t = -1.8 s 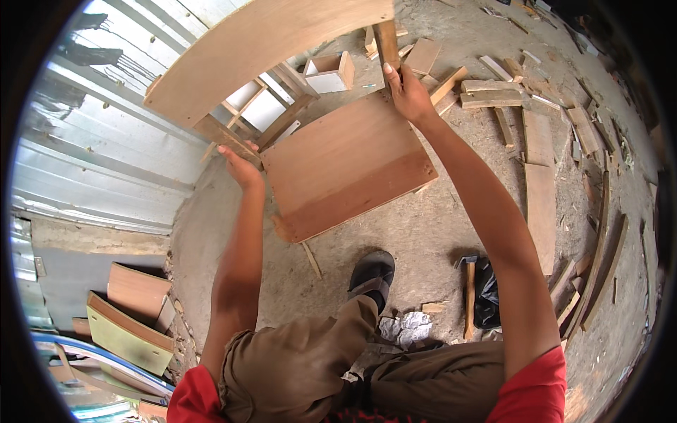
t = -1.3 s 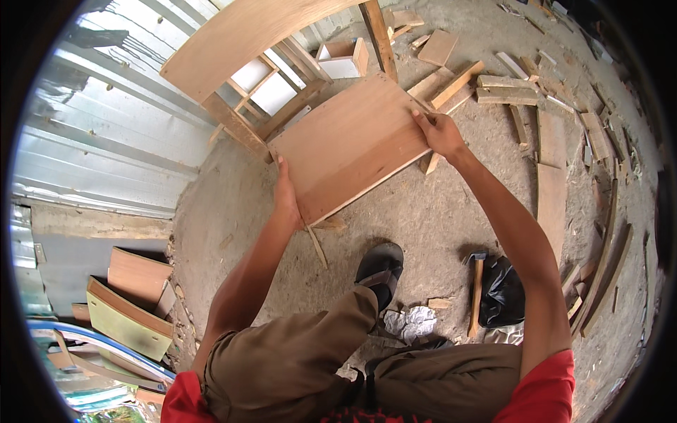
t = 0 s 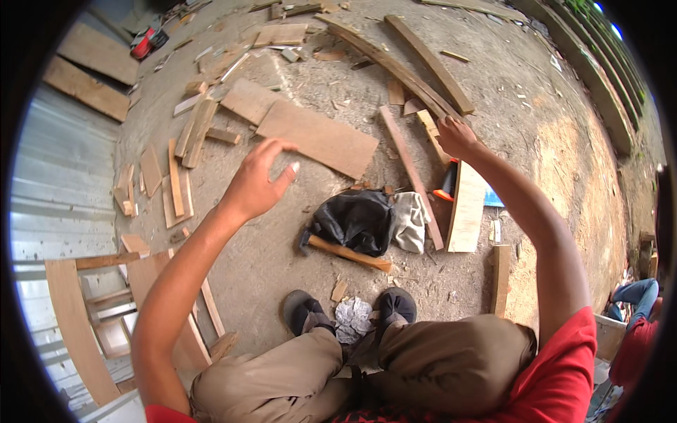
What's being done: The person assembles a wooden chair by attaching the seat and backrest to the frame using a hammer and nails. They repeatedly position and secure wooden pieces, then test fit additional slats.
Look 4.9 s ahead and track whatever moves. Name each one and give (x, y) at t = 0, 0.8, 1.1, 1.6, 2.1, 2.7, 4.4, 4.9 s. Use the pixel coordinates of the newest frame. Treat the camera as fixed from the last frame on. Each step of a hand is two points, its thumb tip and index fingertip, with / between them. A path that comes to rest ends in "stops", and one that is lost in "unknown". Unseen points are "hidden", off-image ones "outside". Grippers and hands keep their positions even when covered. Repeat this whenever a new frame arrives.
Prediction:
long narrow wooden slat: (389, 66) (398, 70) (385, 61) (352, 27) (369, 94) (325, 139) (305, 115) (311, 123)
left hand: (295, 170)/(293, 150) (352, 185)/(354, 173) (342, 183)/(343, 173) (320, 177)/(320, 166) (293, 153)/(285, 125) (294, 161)/(279, 165) (224, 190)/(208, 177) (191, 268)/(161, 246)
right hand: (439, 137)/(443, 125) (450, 126)/(455, 128) (444, 117)/(452, 125) (438, 100)/(446, 100) (441, 101)/(442, 84) (450, 101)/(459, 78) (344, 182)/(355, 177) (336, 186)/(342, 168)

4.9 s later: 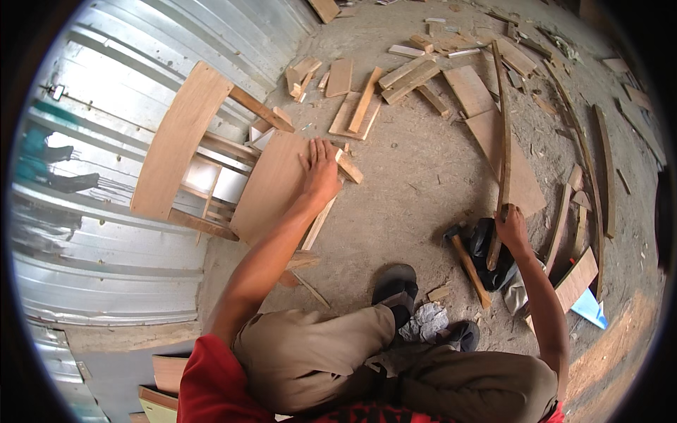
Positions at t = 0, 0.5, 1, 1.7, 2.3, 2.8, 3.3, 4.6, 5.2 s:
wooden chair with plywood seat and backrest: (273, 185) (302, 203) (328, 232) (318, 226) (288, 209) (303, 225) (328, 237) (326, 236) (354, 241)
left hand: (334, 179)/(323, 142) (368, 215)/(382, 190) (412, 260)/(425, 233) (207, 199)/(244, 192) (207, 202)/(246, 200) (218, 204)/(253, 196) (238, 204)/(270, 209) (304, 79)/(259, 90) (265, 83)/(241, 83)
right hand: (496, 212)/(508, 201) (463, 174)/(473, 155) (368, 94)/(363, 100) (378, 68)/(367, 93) (386, 70)/(377, 89) (401, 78)/(380, 106) (409, 136)/(399, 158) (375, 209)/(426, 195) (405, 193)/(425, 192)

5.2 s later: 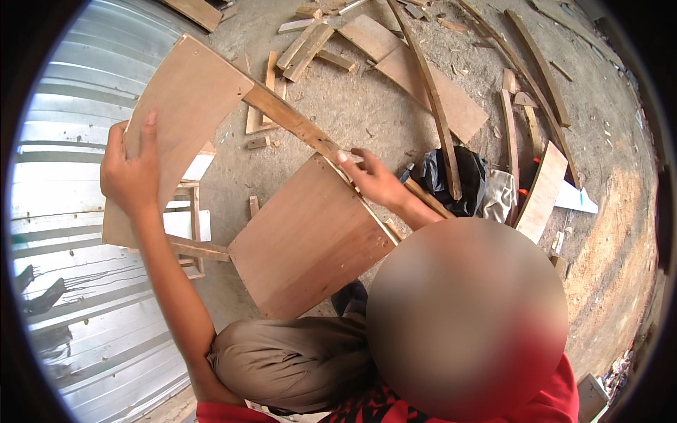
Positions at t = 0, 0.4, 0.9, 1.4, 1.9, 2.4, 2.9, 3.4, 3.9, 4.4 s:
wooden chair with plywood seat and backrest: (301, 231) (303, 228) (301, 228) (298, 236) (268, 147) (263, 150) (267, 149) (269, 154) stops
long narrow wooden slat: (433, 93) (433, 93) (433, 93) (433, 93) (433, 93) (435, 79) (463, 69) (446, 79) (452, 104) (451, 104)
left hand: (151, 116)/(133, 128) (170, 136)/(139, 130) (271, 184)/(268, 198) (267, 196)/(261, 213) (246, 175)/(230, 160) (328, 190)/(301, 144) (304, 190)/(300, 161) (334, 201)/(339, 173) (408, 164)/(409, 174) (419, 164)/(413, 169)
right hand: (336, 161)/(358, 151) (330, 160)/(331, 149) (326, 171)/(344, 175) (336, 186)/(342, 186) (318, 109)/(325, 105) (439, 128)/(450, 132) (448, 120)/(456, 130) (398, 154)/(405, 158) (423, 177)/(420, 172) (413, 205)/(421, 198)

